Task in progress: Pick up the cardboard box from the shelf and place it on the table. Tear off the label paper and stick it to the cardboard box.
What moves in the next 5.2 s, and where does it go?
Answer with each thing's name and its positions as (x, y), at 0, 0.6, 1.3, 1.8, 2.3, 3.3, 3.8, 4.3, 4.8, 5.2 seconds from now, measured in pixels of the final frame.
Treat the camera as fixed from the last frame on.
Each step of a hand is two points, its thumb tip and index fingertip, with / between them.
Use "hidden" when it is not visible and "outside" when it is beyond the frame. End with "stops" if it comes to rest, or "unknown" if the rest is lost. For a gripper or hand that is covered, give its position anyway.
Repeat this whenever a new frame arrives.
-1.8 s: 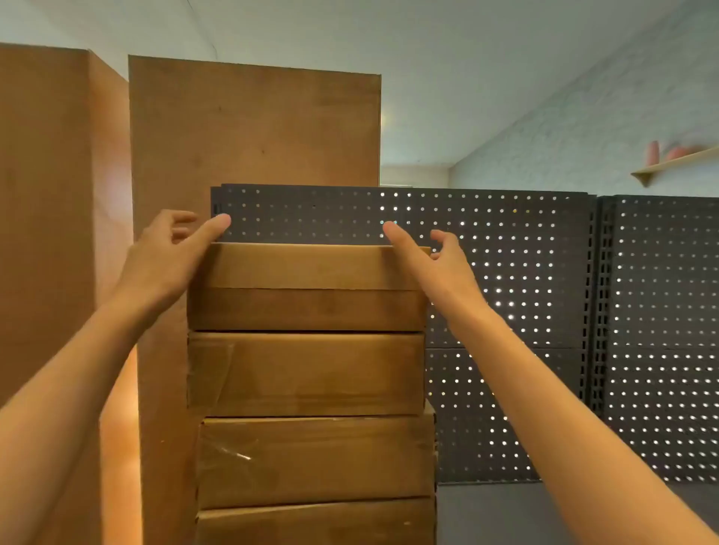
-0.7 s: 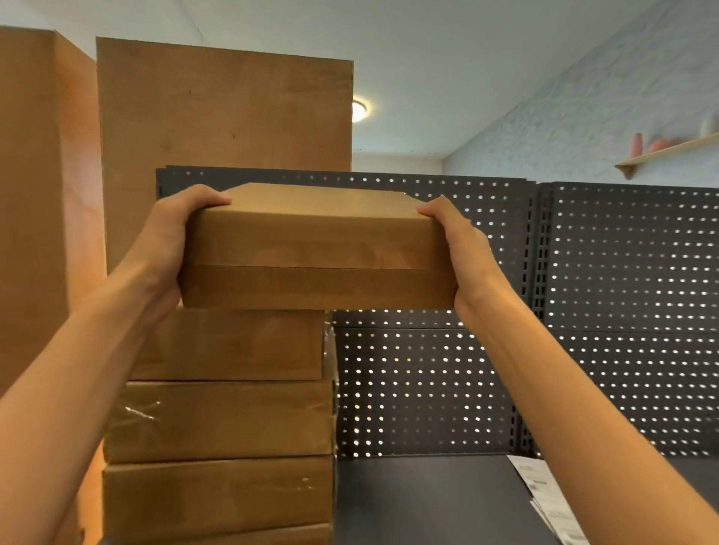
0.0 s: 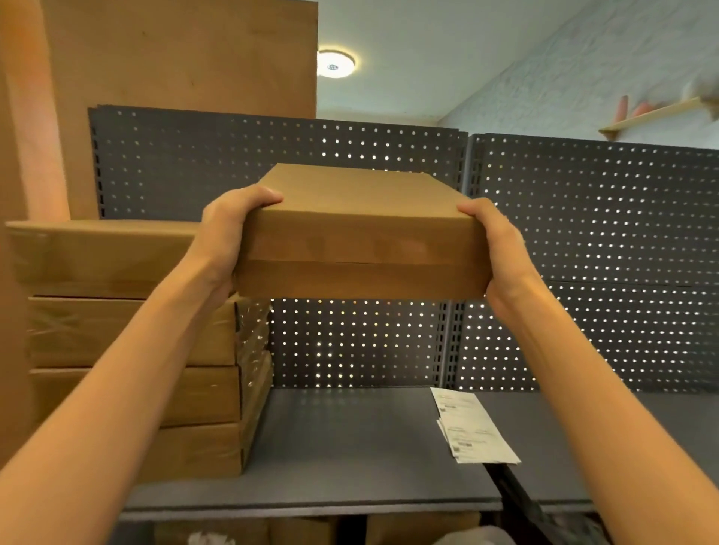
flat brown cardboard box: (362, 231) (392, 330) (365, 409) (360, 411) (361, 409) (337, 412) stops
left hand: (281, 186)/(289, 204) (338, 316)/(328, 298) (314, 412)/(305, 386) (311, 411)/(301, 389) (312, 403)/(299, 378) (459, 394)/(450, 383) (486, 384)/(475, 374) (472, 392)/(458, 382) (459, 401)/(439, 387) (457, 398)/(445, 378)
right hand: (459, 202)/(447, 221) (471, 321)/(457, 318) (434, 405)/(436, 390) (424, 411)/(426, 391) (427, 400)/(437, 388) (516, 409)/(514, 392) (504, 394)/(502, 384) (482, 398)/(479, 391) (472, 400)/(469, 389) (469, 397)/(466, 394)

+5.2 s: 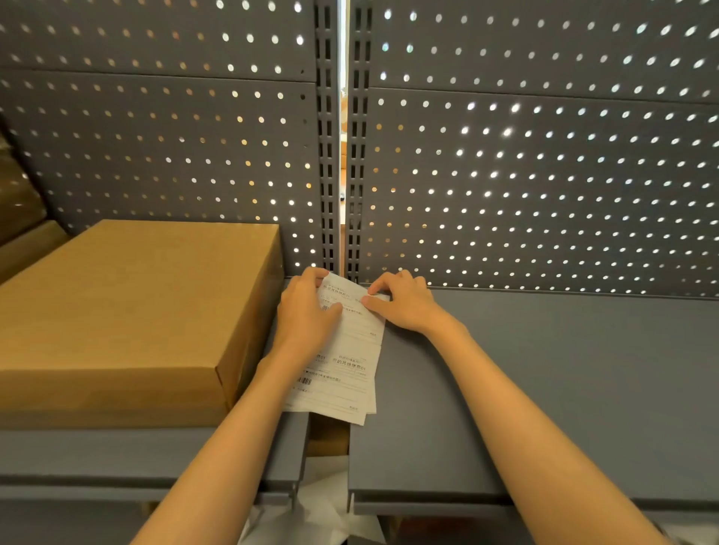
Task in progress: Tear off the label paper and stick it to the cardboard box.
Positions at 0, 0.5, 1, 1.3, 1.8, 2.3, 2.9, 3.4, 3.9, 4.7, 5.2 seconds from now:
white shipping label: (352, 309) (364, 269) (366, 278) (366, 285) (363, 291) (361, 292) (358, 293) (360, 294) (365, 287) (369, 298) (369, 298)
folded strip of label paper: (340, 362) (350, 349) (345, 363) stops
left hand: (338, 299)/(327, 269) (345, 263)/(344, 257) (351, 268)/(353, 263) (350, 249)/(350, 241) (347, 246)/(353, 244) (346, 244)/(349, 241) (340, 246)/(346, 246) (344, 245)/(348, 247) (341, 248)/(345, 248) (343, 257)/(345, 255) (346, 259)/(346, 258)
right hand: (362, 297)/(368, 291) (384, 243)/(393, 218) (360, 245)/(360, 248) (355, 251)/(356, 254) (347, 257)/(346, 260) (342, 256)/(346, 261) (338, 260)/(343, 264) (340, 260)/(344, 262) (346, 232)/(355, 266) (343, 252)/(343, 270) (349, 256)/(342, 270)

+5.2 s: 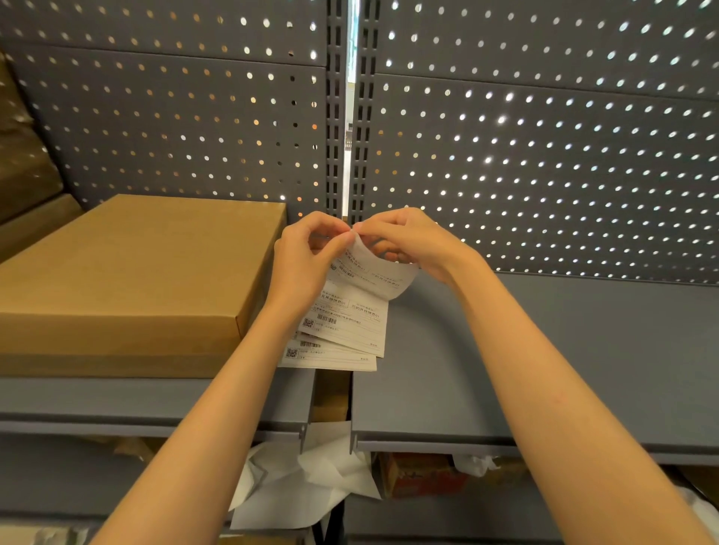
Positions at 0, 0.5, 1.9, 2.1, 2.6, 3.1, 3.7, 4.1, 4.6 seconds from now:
white shipping label: (372, 267) (368, 269) (372, 263) (372, 262) (377, 264) (375, 260) (372, 249) (367, 236) (358, 220)
folded strip of label paper: (349, 315) (349, 315) (349, 311) (348, 312) (354, 316) (354, 315) (351, 313) (352, 306) (349, 300)
left hand: (352, 231)/(351, 231) (354, 233)/(355, 226) (351, 224)/(358, 224) (351, 223)/(357, 222) (352, 226)/(357, 227) (349, 221)/(354, 222) (339, 214)/(344, 214) (324, 198)/(328, 199) (305, 181)/(310, 179)
right hand: (355, 228)/(347, 242) (351, 230)/(345, 252) (359, 237)/(361, 266) (364, 238)/(359, 264) (363, 212)/(353, 244) (367, 232)/(370, 255) (396, 249)/(379, 253) (398, 255)/(389, 262) (404, 258)/(402, 263)

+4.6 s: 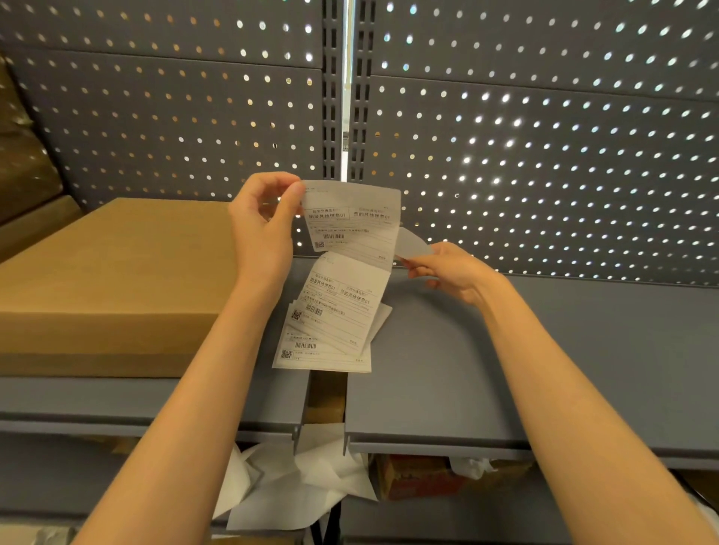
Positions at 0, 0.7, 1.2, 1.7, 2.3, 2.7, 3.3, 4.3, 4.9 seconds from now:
white shipping label: (353, 221) (339, 211) (305, 195) (322, 206) (204, 193) (115, 175) (156, 205) (165, 237) (168, 242)
left hand: (299, 183)/(304, 181) (284, 167)/(289, 165) (250, 145)/(254, 142) (258, 151)/(263, 146) (128, 124)/(133, 124) (47, 132)/(32, 106) (109, 185)/(111, 164) (125, 223)/(130, 207) (133, 226)/(136, 211)
right hand: (401, 259)/(399, 265) (410, 266)/(411, 278) (421, 269)/(415, 272) (433, 212)/(428, 224) (251, 184)/(270, 183) (167, 160)/(177, 162) (196, 195)/(215, 186) (198, 223)/(203, 219) (200, 232)/(205, 226)

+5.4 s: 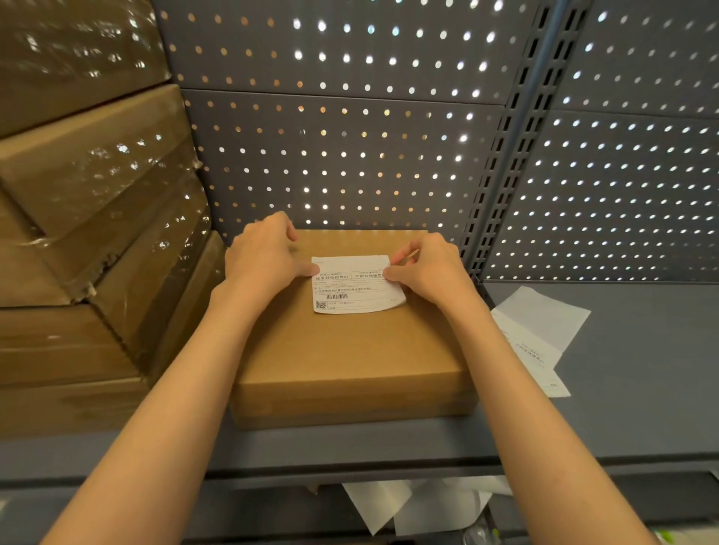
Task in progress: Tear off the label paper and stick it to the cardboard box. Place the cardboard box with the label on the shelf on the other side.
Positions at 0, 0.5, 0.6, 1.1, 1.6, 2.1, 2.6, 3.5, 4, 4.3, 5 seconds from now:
flat brown cardboard box: (353, 327) (353, 327) (353, 327) (353, 327) (353, 327) (353, 327) (353, 327) (353, 327) (351, 335) (351, 333) (666, 316)
white shipping label: (356, 283) (355, 293) (352, 295) (349, 283) (350, 281) (349, 279) (352, 288) (352, 288) (354, 287) (355, 286) (696, 271)
left hand: (322, 265)/(295, 237) (353, 260)/(361, 245) (348, 268)/(353, 241) (317, 267)/(312, 250) (340, 293)/(339, 266) (342, 301)/(344, 265) (329, 316)/(324, 279) (312, 330)/(305, 285) (277, 329)/(277, 317) (278, 330)/(270, 306) (547, 317)/(498, 254)
right hand: (387, 269)/(390, 264) (353, 251)/(339, 253) (346, 259)/(339, 253) (375, 259)/(377, 250) (355, 287)/(356, 271) (349, 297)/(353, 274) (374, 313)/(382, 287) (413, 320)/(408, 289) (440, 327)/(449, 318) (444, 327)/(455, 313) outside

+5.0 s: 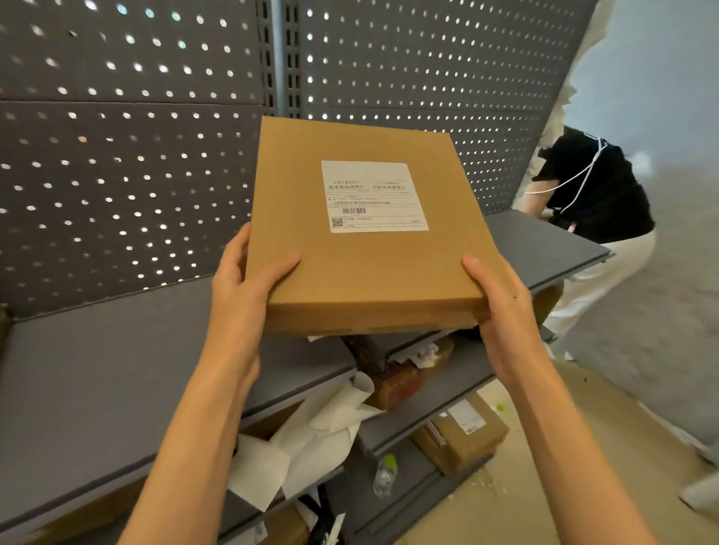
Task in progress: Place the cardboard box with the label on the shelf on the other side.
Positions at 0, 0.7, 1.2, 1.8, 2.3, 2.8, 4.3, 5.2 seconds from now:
flat brown cardboard box: (365, 228) (600, 214) (597, 200) (564, 200) (553, 217) (544, 221) (536, 221) (536, 221)
white shipping label: (373, 197) (619, 188) (611, 180) (574, 181) (560, 198) (550, 201) (541, 200) (541, 200)
left hand: (295, 247)/(263, 214) (552, 216)/(529, 194) (565, 201)/(546, 186) (550, 203)/(534, 193) (546, 219)/(524, 213) (540, 219)/(521, 216) (564, 207)/(535, 201) (494, 263)/(469, 251)
right hand: (464, 256)/(463, 240) (698, 244)/(682, 234) (671, 218)/(657, 214) (622, 202)/(605, 201) (607, 209)/(584, 211) (589, 212)/(574, 212) (594, 202)/(583, 193) (527, 229)/(514, 214)

